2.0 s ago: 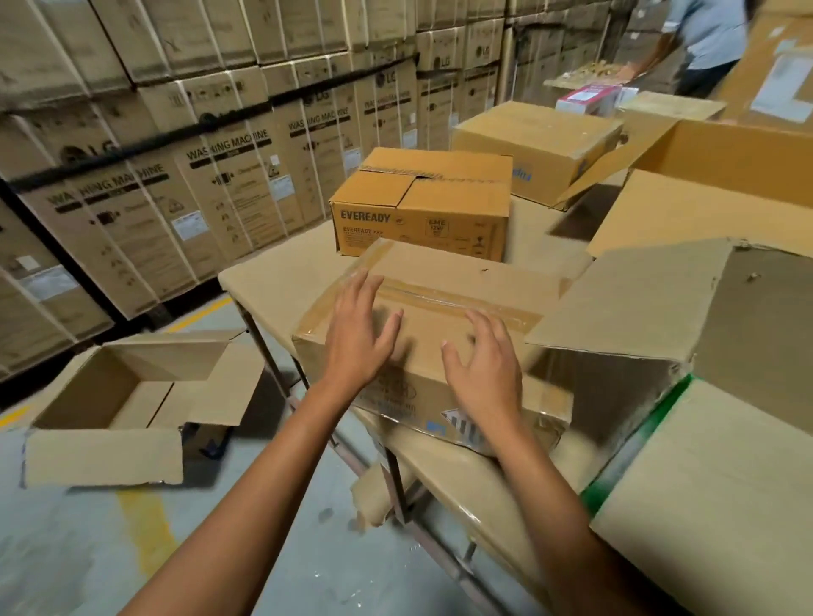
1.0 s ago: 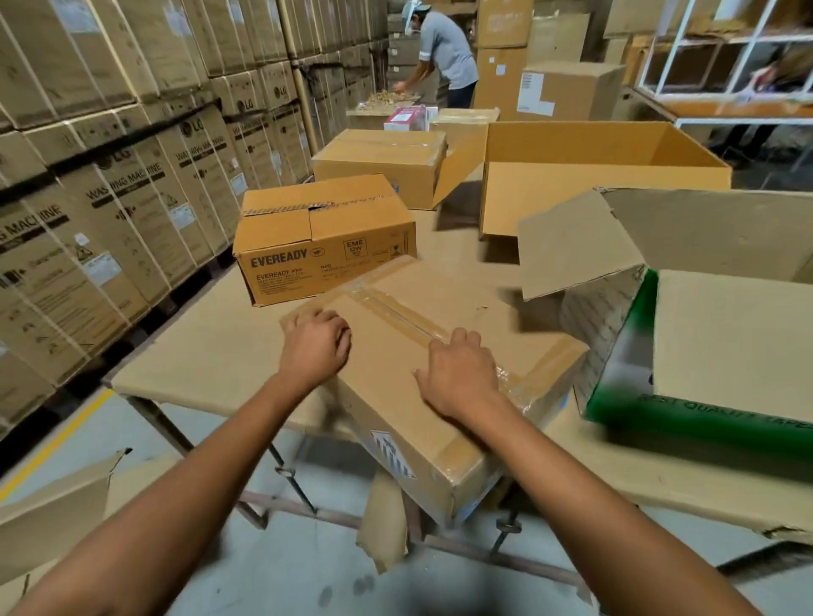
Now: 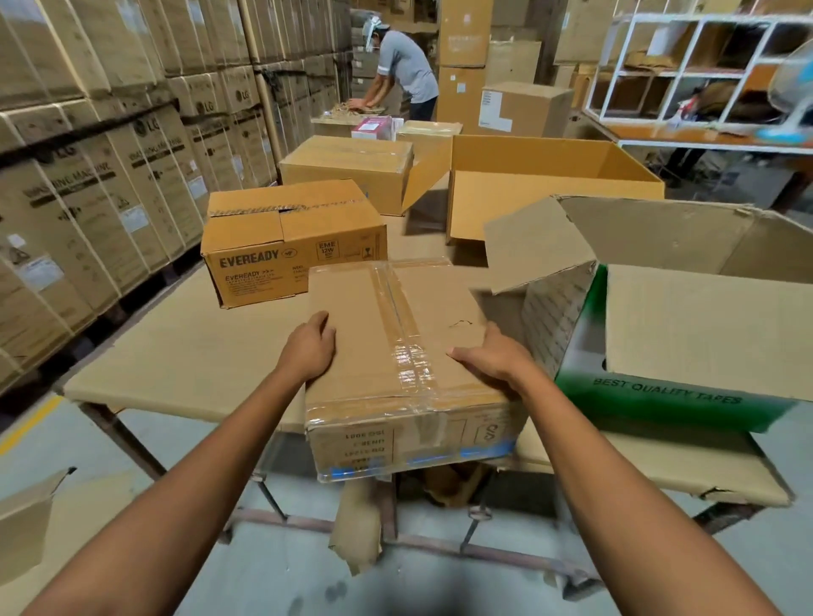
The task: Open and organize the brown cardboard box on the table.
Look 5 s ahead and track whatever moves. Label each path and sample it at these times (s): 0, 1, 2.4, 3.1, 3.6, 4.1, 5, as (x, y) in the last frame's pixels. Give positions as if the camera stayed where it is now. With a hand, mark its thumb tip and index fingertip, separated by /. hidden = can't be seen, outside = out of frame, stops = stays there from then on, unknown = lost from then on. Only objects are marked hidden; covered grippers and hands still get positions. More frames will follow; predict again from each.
taped brown cardboard box with blue print: (409, 366) (370, 341) (380, 328) (372, 345) (368, 356) (390, 377) (379, 369)
left hand: (330, 326)/(322, 315) (381, 316)/(364, 306) (294, 316)/(317, 327) (346, 325)/(329, 312) (343, 286)/(322, 282) (314, 415)/(314, 394) (370, 353)/(366, 330)
right hand: (446, 347)/(484, 331) (464, 358)/(440, 366) (380, 305)/(384, 282) (373, 340)/(391, 314) (367, 333)/(402, 284) (416, 423)/(407, 414) (398, 362)/(398, 359)

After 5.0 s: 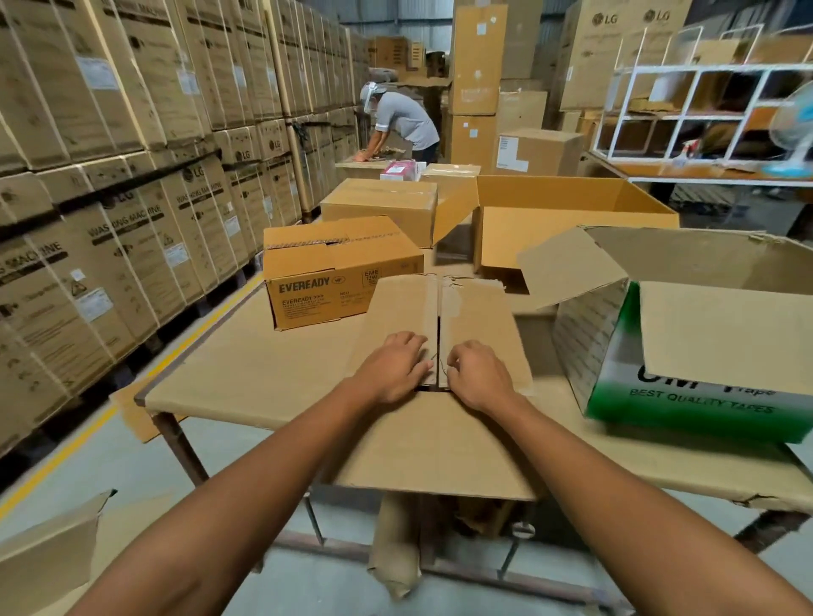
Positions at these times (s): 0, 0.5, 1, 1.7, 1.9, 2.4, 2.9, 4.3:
taped brown cardboard box with blue print: (434, 375) (432, 372) (412, 366) (425, 376) (416, 375) (414, 369) (417, 377) (456, 316)
left hand: (430, 359)/(423, 341) (440, 322)/(429, 315) (334, 322)/(321, 314) (360, 343)/(359, 336) (341, 344)/(341, 336) (328, 340)/(329, 331) (342, 344)/(344, 334) (443, 257)/(417, 230)
right hand: (454, 368)/(452, 366) (436, 353)/(455, 346) (442, 353)/(451, 335) (440, 340)/(446, 330) (438, 304)/(437, 291) (496, 327)/(525, 324) (496, 351)/(500, 352) (497, 291)/(510, 259)

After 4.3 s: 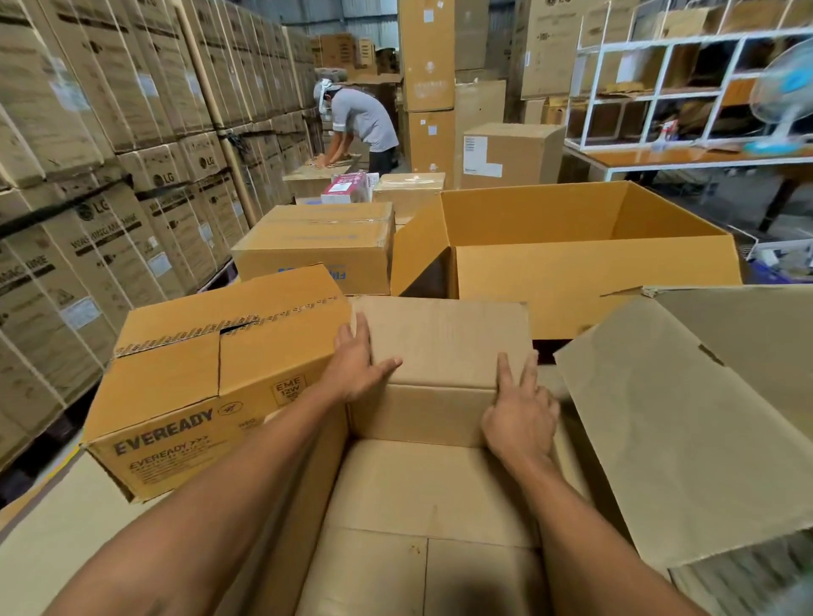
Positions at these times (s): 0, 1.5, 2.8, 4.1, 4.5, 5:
taped brown cardboard box with blue print: (432, 470) outside (229, 554) stops
left hand: (400, 356)/(355, 309) (356, 571)/(326, 501) unknown
right hand: (495, 405)/(511, 349) (510, 601)/(526, 540) unknown

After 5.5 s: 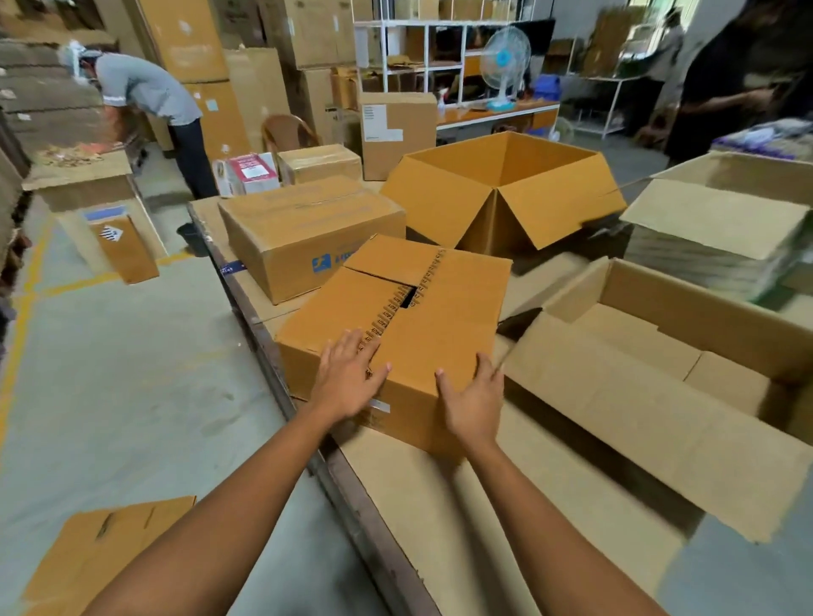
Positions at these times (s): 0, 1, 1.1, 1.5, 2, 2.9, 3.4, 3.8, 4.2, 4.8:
orange-brown Eveready cardboard box: (396, 337) (387, 344) (385, 345) (369, 342) (367, 326) (381, 306) (375, 319) (402, 341) stops
left hand: (391, 362)/(376, 336) (373, 349)/(370, 327) (371, 351)/(369, 328) (351, 350)/(351, 321) (323, 318)/(340, 295) (311, 213)/(324, 233) (273, 266)/(298, 271) (293, 316)/(293, 323) (338, 304)/(335, 287) (345, 296)/(336, 272)
right hand: (439, 368)/(477, 353) (452, 390)/(426, 412) (440, 390)/(418, 429) (422, 401)/(402, 408) (410, 364)/(388, 371) (368, 217)/(360, 234) (310, 263)/(353, 250) (334, 336)/(372, 318) (383, 332)/(425, 325) (395, 315)/(447, 297)

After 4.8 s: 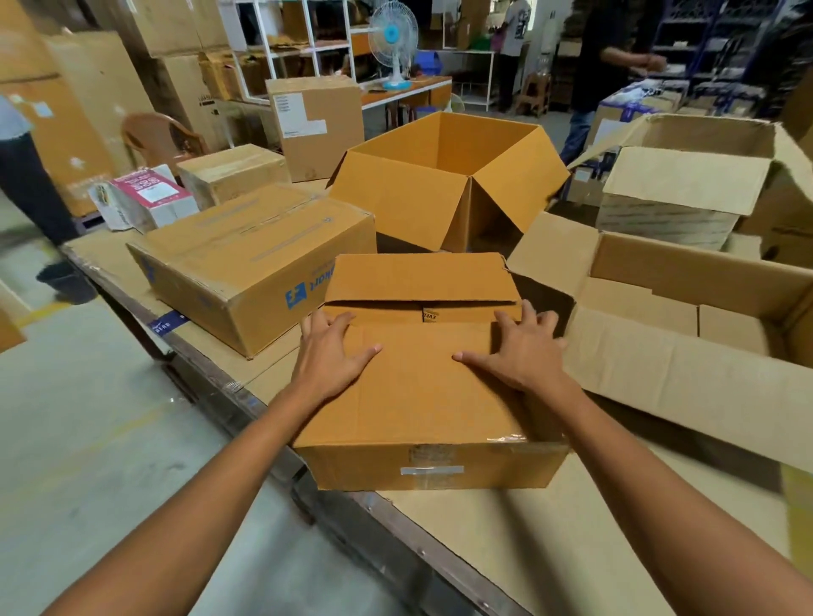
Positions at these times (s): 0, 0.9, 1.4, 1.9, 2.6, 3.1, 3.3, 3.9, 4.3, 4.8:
orange-brown Eveready cardboard box: (426, 371) (440, 345) (433, 345) (431, 354) (414, 368) (424, 337) (423, 333) (385, 392) (387, 391) (412, 322)
left hand: (377, 341)/(350, 312) (369, 286)/(338, 265) (363, 316)/(320, 290) (320, 475)/(321, 460) (358, 422)/(348, 424) (374, 297)/(348, 281) (375, 292)/(349, 276) (336, 352)/(316, 319) (351, 322)/(343, 277) (374, 216)/(363, 207)
right hand: (454, 353)/(493, 314) (476, 296)/(518, 271) (480, 313)/(526, 295) (507, 478)/(520, 459) (484, 420)/(503, 396) (486, 319)/(508, 308) (483, 310)/(511, 299) (464, 375)/(505, 367) (462, 351)/(491, 310) (503, 232)/(524, 213)

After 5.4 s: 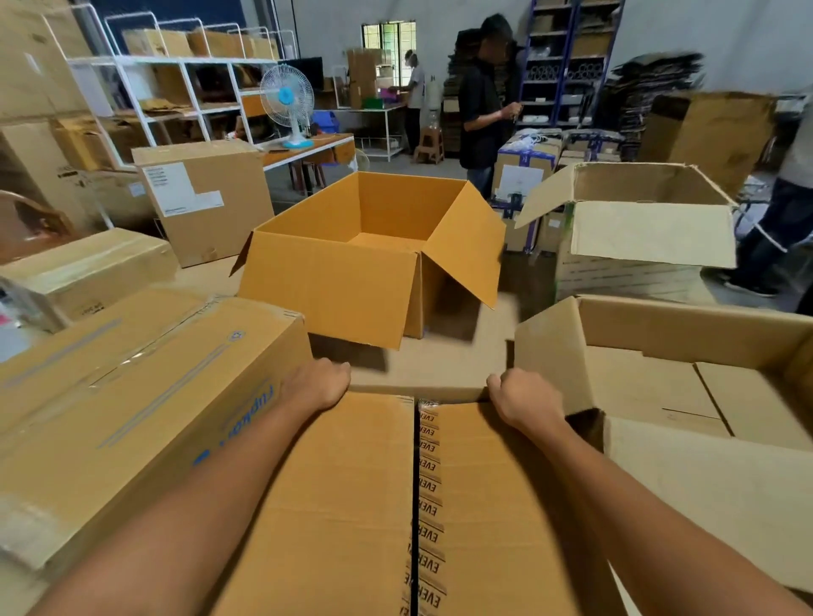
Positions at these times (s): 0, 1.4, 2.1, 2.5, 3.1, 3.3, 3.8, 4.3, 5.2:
orange-brown Eveready cardboard box: (417, 495) outside outside outside outside outside outside outside outside
left hand: (343, 361)/(327, 381) outside/(99, 607) outside/(133, 609) outside outside/(197, 602) outside/(198, 601) outside/(361, 608) outside outside
right hand: (496, 372)/(504, 400) outside outside outside outside outside outside outside outside

